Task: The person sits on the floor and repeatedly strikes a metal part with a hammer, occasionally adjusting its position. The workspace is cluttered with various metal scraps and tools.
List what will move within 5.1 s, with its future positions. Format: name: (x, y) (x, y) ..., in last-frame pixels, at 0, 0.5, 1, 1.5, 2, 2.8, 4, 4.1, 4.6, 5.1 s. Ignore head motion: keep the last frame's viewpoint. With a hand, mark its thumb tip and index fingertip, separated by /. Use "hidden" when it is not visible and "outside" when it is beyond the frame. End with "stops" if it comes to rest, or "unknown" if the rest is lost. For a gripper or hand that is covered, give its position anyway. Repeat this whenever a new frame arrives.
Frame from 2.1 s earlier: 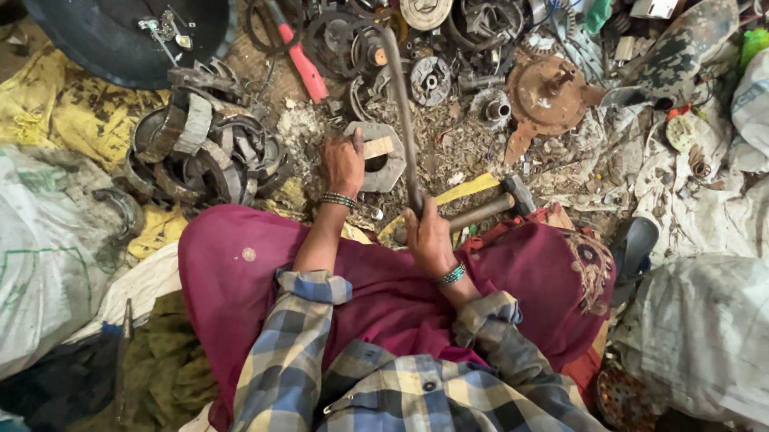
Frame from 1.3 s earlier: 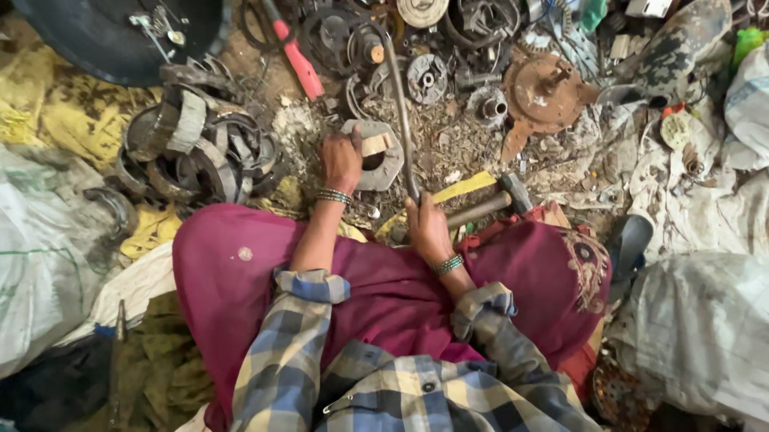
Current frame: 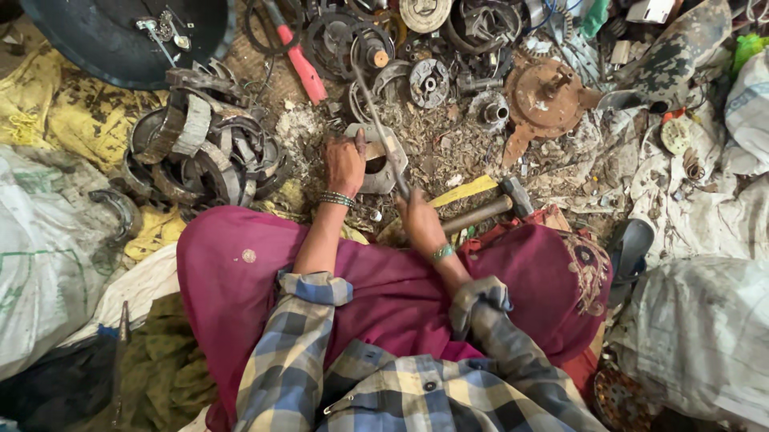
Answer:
curved metal blade with dark handle: (380, 130) (390, 130) (396, 133) (404, 140) (439, 151) (440, 164) (451, 172) stops
brake shoe with tan lining: (373, 150) (376, 149) (372, 145) (374, 145) (370, 147) (169, 150) (219, 145) stops
left hand: (363, 130)/(356, 150) (364, 131)/(356, 152) (359, 129)/(354, 146) (360, 129)/(351, 146) (359, 134)/(347, 142) (213, 132)/(169, 126) (379, 139)/(363, 109) (379, 136)/(362, 106) (374, 130)/(354, 101) (377, 126)/(360, 96)
right hand: (400, 197)/(412, 195) (406, 198)/(416, 196) (411, 198)/(420, 200) (410, 203)/(419, 203) (430, 197)/(448, 190) (435, 202)/(446, 196) (422, 149)/(432, 130) (418, 125)/(421, 103) (409, 85)/(408, 55) (422, 66)/(418, 54)

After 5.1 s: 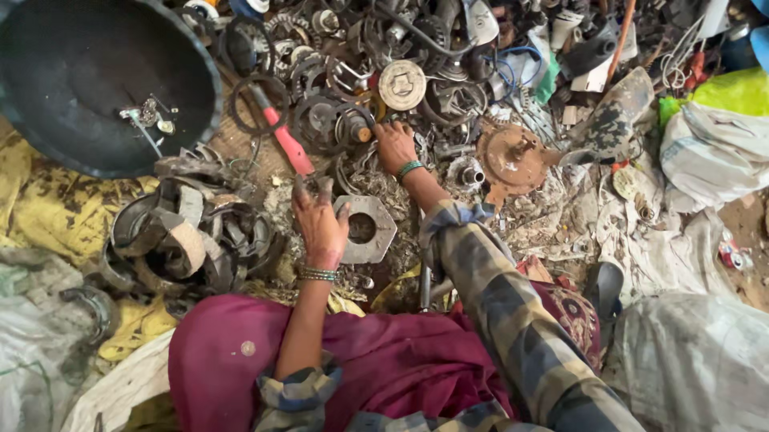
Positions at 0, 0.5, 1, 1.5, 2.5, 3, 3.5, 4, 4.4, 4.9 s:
curved metal blade with dark handle: (425, 262) (425, 262) (425, 262) (425, 262) (425, 262) (437, 228) (449, 220) (438, 189) stops
wooden-handled hammer: (445, 287) (445, 287) (445, 287) (445, 287) (445, 287) (445, 287) (445, 287) (445, 287) (488, 281) (488, 296)
grey curved brake shoe: hidden hidden (371, 170) (380, 186) (389, 229) (398, 237) (396, 236) (396, 238) (400, 236) (395, 240)
left hand: (348, 206)/(329, 180) (347, 209)/(327, 183) (344, 209)/(324, 184) (336, 210)/(320, 187) (378, 240)/(372, 226) (392, 258)/(381, 238) (388, 261)/(375, 243) (389, 263)/(374, 242) (391, 262)/(379, 240) (375, 257)/(373, 243)
right hand: (382, 142)/(377, 132) (373, 156)/(371, 137) (385, 168)/(382, 150) (404, 193)/(397, 176) (421, 262)/(443, 247) (421, 258)/(440, 237) (442, 243)/(442, 233) (468, 233)/(474, 229) (473, 257)/(469, 258) (461, 255)/(461, 258)

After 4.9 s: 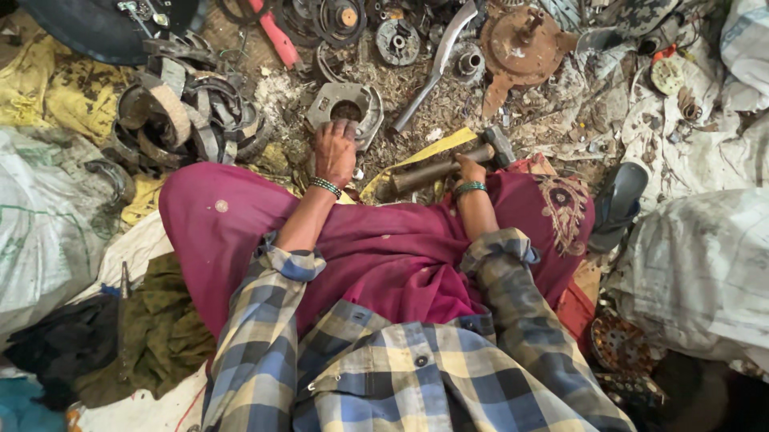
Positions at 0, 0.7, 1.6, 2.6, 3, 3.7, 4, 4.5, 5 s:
wooden-handled hammer: (452, 166) (457, 151) (242, 38) outside outside outside (241, 16) (280, 44) outside
left hand: (356, 138)/(353, 123) (360, 151)/(348, 126) (340, 146)/(340, 143) (343, 142)/(343, 138) (347, 141)/(345, 138) (346, 144)/(345, 140) (343, 138)/(342, 139) (346, 142)/(343, 140) (353, 137)/(351, 135)
right hand: (455, 147)/(457, 152) (483, 134)/(479, 139) (372, 145)/(386, 121) (399, 124)/(414, 108) (378, 130)/(393, 109) (404, 130)/(421, 108) (401, 146)/(417, 130) (383, 140)/(397, 131) (430, 101)/(457, 82)

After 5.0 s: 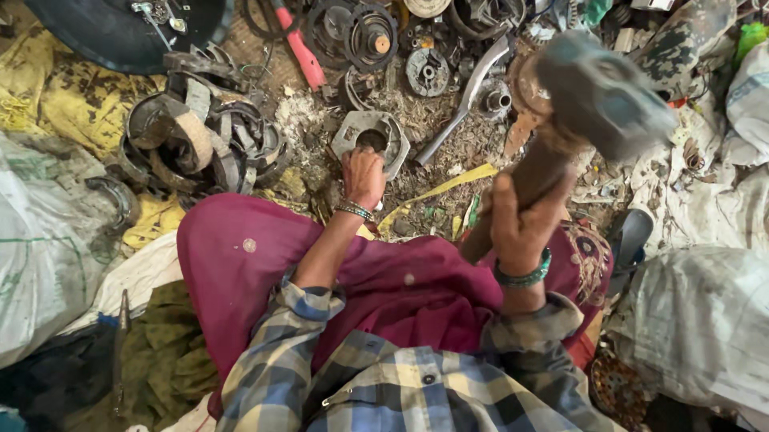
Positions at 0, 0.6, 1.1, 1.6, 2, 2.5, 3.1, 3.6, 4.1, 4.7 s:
wooden-handled hammer: (547, 156) (486, 164) (436, 189) (543, 169) (443, 176) (454, 180) (587, 186) (465, 176) (428, 190) (517, 189)
right hand: (507, 180)/(536, 164) (466, 189)/(483, 174) (427, 202)/(439, 189) (492, 186)/(521, 168) (434, 194)/(452, 177) (440, 201)/(459, 180) (519, 205)/(542, 186) (453, 197)/(463, 184) (421, 205)/(439, 185) (472, 203)/(489, 190)

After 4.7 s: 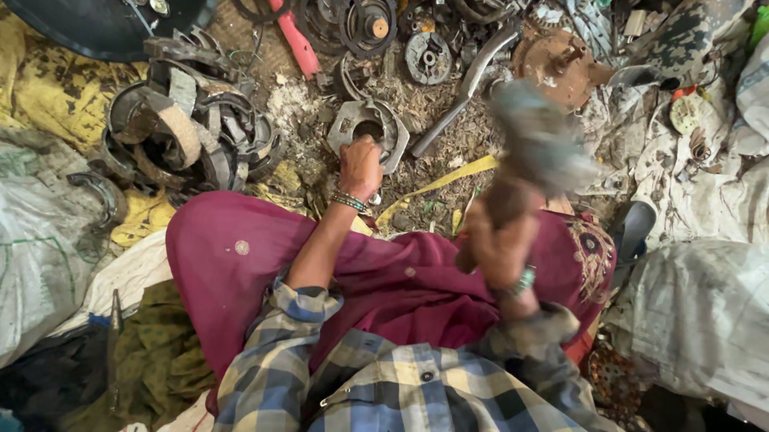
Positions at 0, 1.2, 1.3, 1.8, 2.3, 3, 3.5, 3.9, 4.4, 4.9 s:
wooden-handled hammer: (517, 186) (470, 183) (514, 179) (433, 194) (462, 193) (431, 208) (433, 204) (430, 203) (510, 183) (476, 165)
grey curved brake shoe: (394, 131) (395, 125) (394, 127) (392, 122) (397, 124) (359, 124) (380, 133) (385, 137) (394, 135) (394, 130)
left hand: (379, 165)/(377, 162) (385, 163)/(383, 151) (384, 164)/(383, 152) (374, 154)/(375, 153) (379, 156)/(378, 154) (375, 119)/(369, 116) (387, 123)/(369, 104) (382, 173)/(373, 156) (391, 168)/(380, 152) (386, 163)/(377, 156)
right hand: (470, 200)/(488, 187) (455, 209)/(471, 191) (483, 209)/(504, 189) (425, 215)/(441, 198) (442, 207)/(460, 193) (424, 217)/(431, 213) (425, 213)/(432, 210) (423, 215)/(430, 208) (471, 206)/(500, 185) (459, 193)/(479, 168)

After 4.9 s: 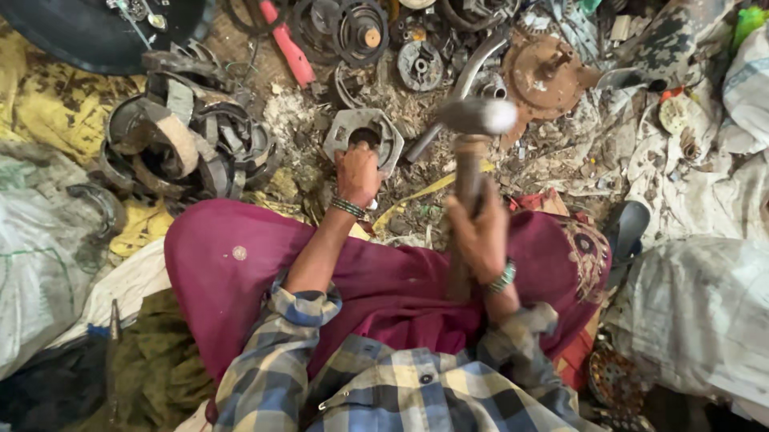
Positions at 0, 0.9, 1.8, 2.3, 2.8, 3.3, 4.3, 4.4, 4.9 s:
wooden-handled hammer: (469, 174) (528, 166) (528, 172) (471, 176) (422, 188) (537, 172) (424, 201) (432, 195) (473, 176)
left hand: (382, 175)/(374, 169) (376, 175)/(375, 174) (383, 178)/(378, 173) (378, 169)/(377, 169) (371, 170)/(373, 171) (377, 173)/(376, 171) (367, 167)/(369, 168) stops
right hand: (454, 201)/(472, 177) (489, 192)/(515, 173) (487, 193)/(526, 170) (451, 198)/(467, 183) (415, 204)/(434, 183) (483, 191)/(523, 168) (416, 214)/(432, 191) (425, 217)/(442, 193) (447, 197)/(471, 178)

